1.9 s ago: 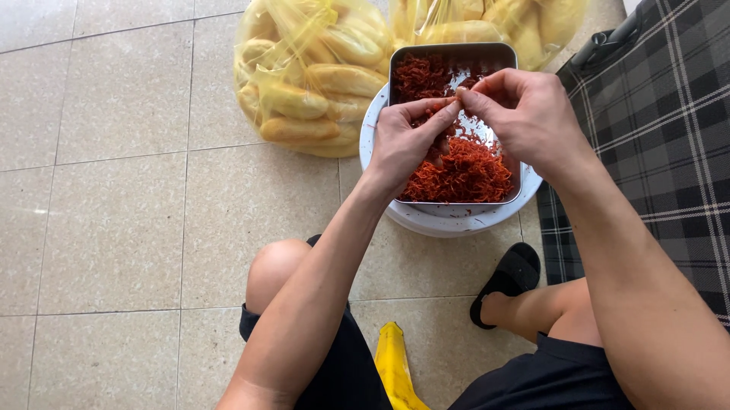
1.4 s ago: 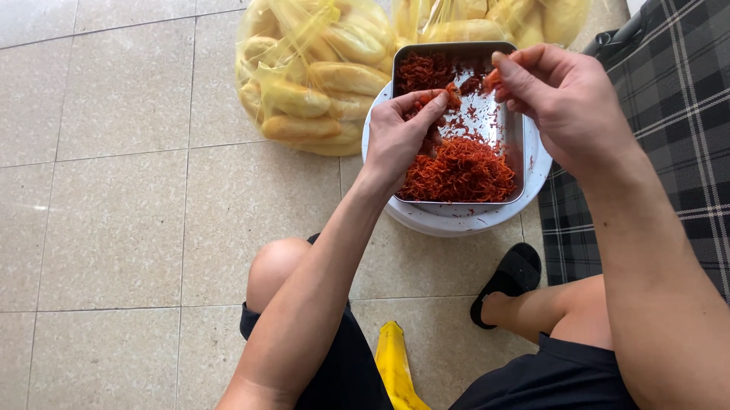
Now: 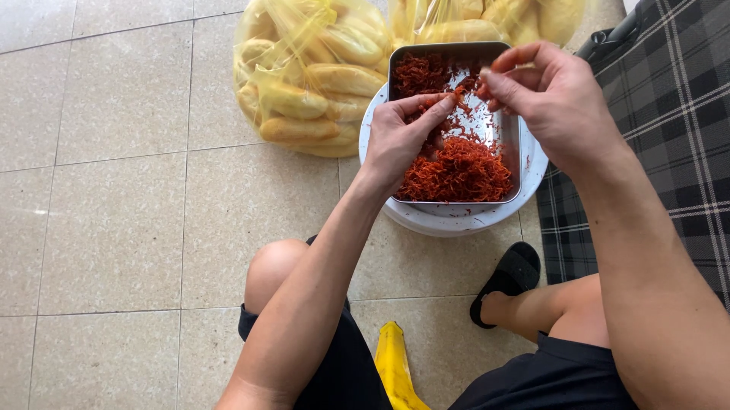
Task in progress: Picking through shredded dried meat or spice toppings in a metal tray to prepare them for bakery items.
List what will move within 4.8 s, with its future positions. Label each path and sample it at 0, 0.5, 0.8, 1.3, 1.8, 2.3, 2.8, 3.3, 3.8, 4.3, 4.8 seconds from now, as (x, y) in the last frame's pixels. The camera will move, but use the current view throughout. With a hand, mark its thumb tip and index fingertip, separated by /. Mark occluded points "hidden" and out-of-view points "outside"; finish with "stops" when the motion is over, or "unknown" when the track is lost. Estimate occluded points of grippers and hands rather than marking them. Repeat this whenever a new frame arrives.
left hand: (449, 102)/(456, 99) (453, 106)/(459, 104) (448, 103)/(452, 99) (451, 106)/(458, 100) (445, 100)/(451, 95) (454, 107)/(460, 104) (445, 102)/(450, 99) (452, 105)/(457, 103) (444, 102)/(452, 106) (427, 87)/(450, 88) (446, 102)/(455, 98)
right hand: (489, 75)/(488, 74) (471, 89)/(470, 100) (498, 71)/(494, 66) (463, 94)/(465, 101) (494, 69)/(489, 70) (463, 93)/(467, 100) (495, 66)/(485, 77) (469, 88)/(468, 98) (482, 75)/(473, 83) (466, 104)/(463, 94) (469, 88)/(472, 92)

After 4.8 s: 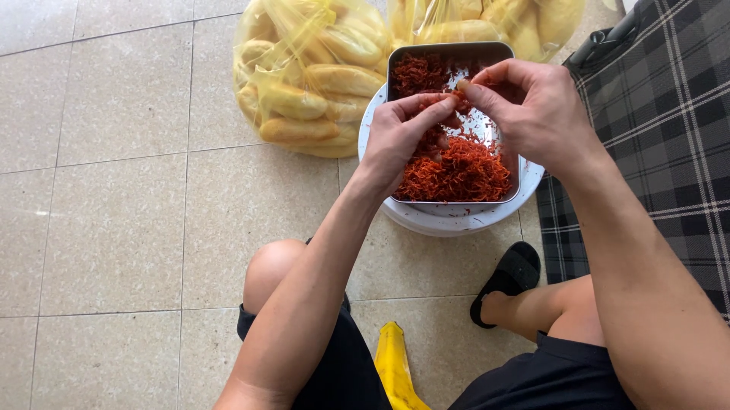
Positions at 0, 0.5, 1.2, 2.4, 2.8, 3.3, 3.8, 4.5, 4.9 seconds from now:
left hand: (445, 101)/(455, 97) (441, 96)/(450, 87) (445, 101)/(457, 91) (434, 94)/(451, 85) (433, 93)/(451, 84) (433, 91)/(452, 80) (438, 93)/(456, 91) (434, 94)/(447, 83) (442, 102)/(453, 89)
right hand: (468, 87)/(471, 91) (470, 81)/(469, 90) (468, 87)/(469, 88) (467, 82)/(467, 89) (459, 89)/(457, 101) (491, 62)/(480, 75) (460, 89)/(463, 91) (480, 76)/(477, 74) (475, 77)/(472, 81)

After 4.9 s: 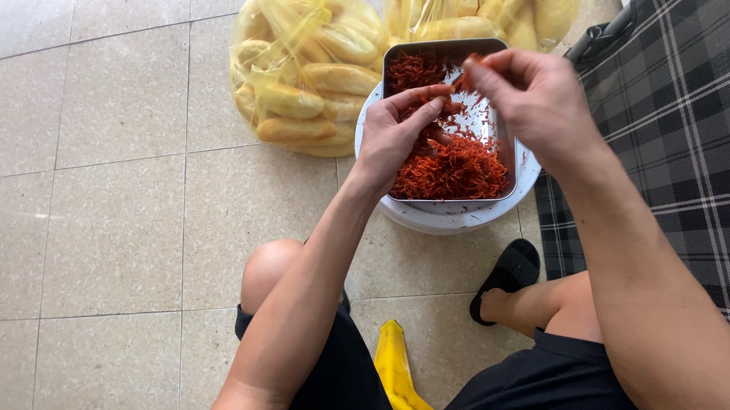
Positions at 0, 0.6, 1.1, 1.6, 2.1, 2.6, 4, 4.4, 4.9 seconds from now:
right hand: (470, 76)/(469, 80) (466, 81)/(462, 91) (470, 82)/(465, 77) (458, 88)/(458, 92) (499, 59)/(491, 57) (459, 91)/(462, 93) (489, 67)/(485, 62) (459, 91)/(463, 101) (471, 78)/(468, 92)

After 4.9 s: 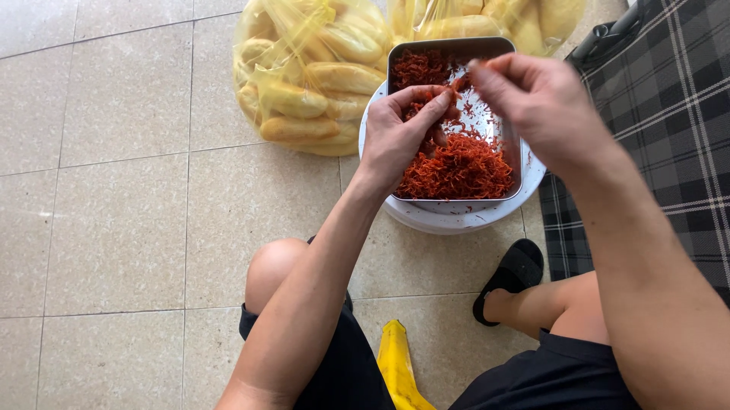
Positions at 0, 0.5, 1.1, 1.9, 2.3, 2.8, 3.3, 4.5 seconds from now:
clump of red shredded dried meat: (437, 107) (442, 107) (442, 109) (441, 106) (437, 109) (427, 121) (430, 117) (435, 109)
left hand: (445, 96)/(452, 92) (452, 99)/(459, 95) (452, 103)/(457, 98) (448, 99)/(456, 96) (446, 99)/(455, 96) (429, 79)/(458, 95) (427, 97)/(449, 86) (443, 101)/(450, 88)
right hand: (477, 76)/(473, 91) (465, 88)/(469, 95) (465, 85)/(467, 92) (464, 86)/(460, 98) (498, 57)/(489, 56) (471, 81)/(477, 81) (458, 107)/(461, 92) (464, 93)/(465, 96)

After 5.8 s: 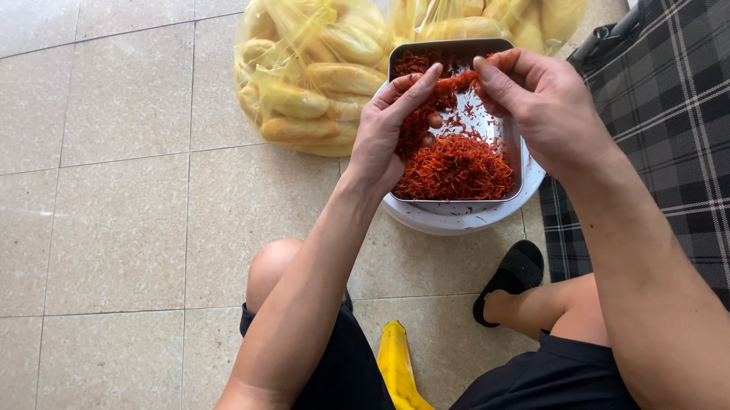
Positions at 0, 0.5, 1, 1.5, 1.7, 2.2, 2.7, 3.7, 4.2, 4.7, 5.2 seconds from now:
clump of red shredded dried meat: (433, 100) (437, 113) (436, 109) (430, 117) (429, 116) (425, 114) (438, 111) (443, 99) (437, 96) (438, 102) (438, 103)
left hand: (427, 80)/(428, 79) (439, 97)/(456, 91) (437, 98)/(445, 82) (436, 95)/(449, 88) (433, 93)/(446, 87) (428, 92)/(439, 87) (442, 100)/(454, 94) (443, 102)/(450, 97) (426, 95)/(431, 91) (432, 91)/(444, 85) (435, 96)/(443, 88)
right hand: (484, 70)/(475, 74) (470, 79)/(469, 81) (471, 80)/(467, 77) (494, 60)/(490, 69) (488, 71)/(481, 64) (492, 68)/(490, 70) (468, 87)/(463, 84) (467, 94)/(467, 87) (484, 80)/(477, 75) (476, 83)/(472, 75) (467, 96)/(466, 86)

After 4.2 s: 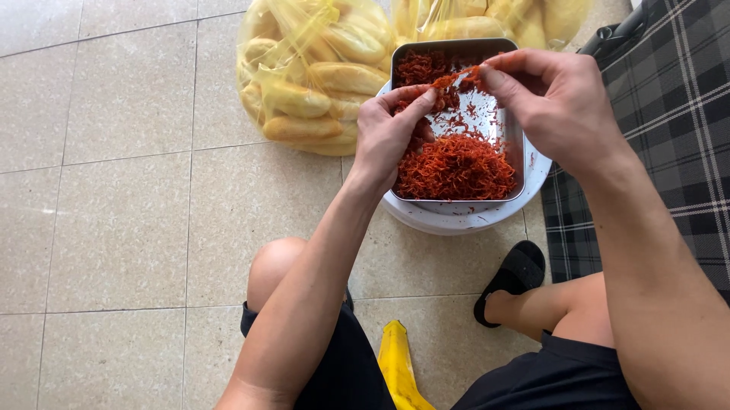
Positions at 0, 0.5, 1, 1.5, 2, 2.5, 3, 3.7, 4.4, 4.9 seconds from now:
left hand: (428, 93)/(433, 89) (435, 89)/(446, 84) (438, 94)/(445, 87) (435, 91)/(449, 89) (443, 102)/(453, 100) (431, 92)/(442, 89) (430, 94)/(438, 93) (434, 95)/(443, 95) (442, 100)/(450, 95) (439, 96)/(444, 92)
right hand: (487, 79)/(480, 74) (478, 81)/(475, 74) (469, 95)/(468, 85) (485, 87)/(471, 78) (464, 95)/(466, 86) (487, 73)/(483, 65) (478, 77)/(480, 67) (474, 81)/(476, 77) (463, 88)/(469, 91) (475, 79)/(473, 77)

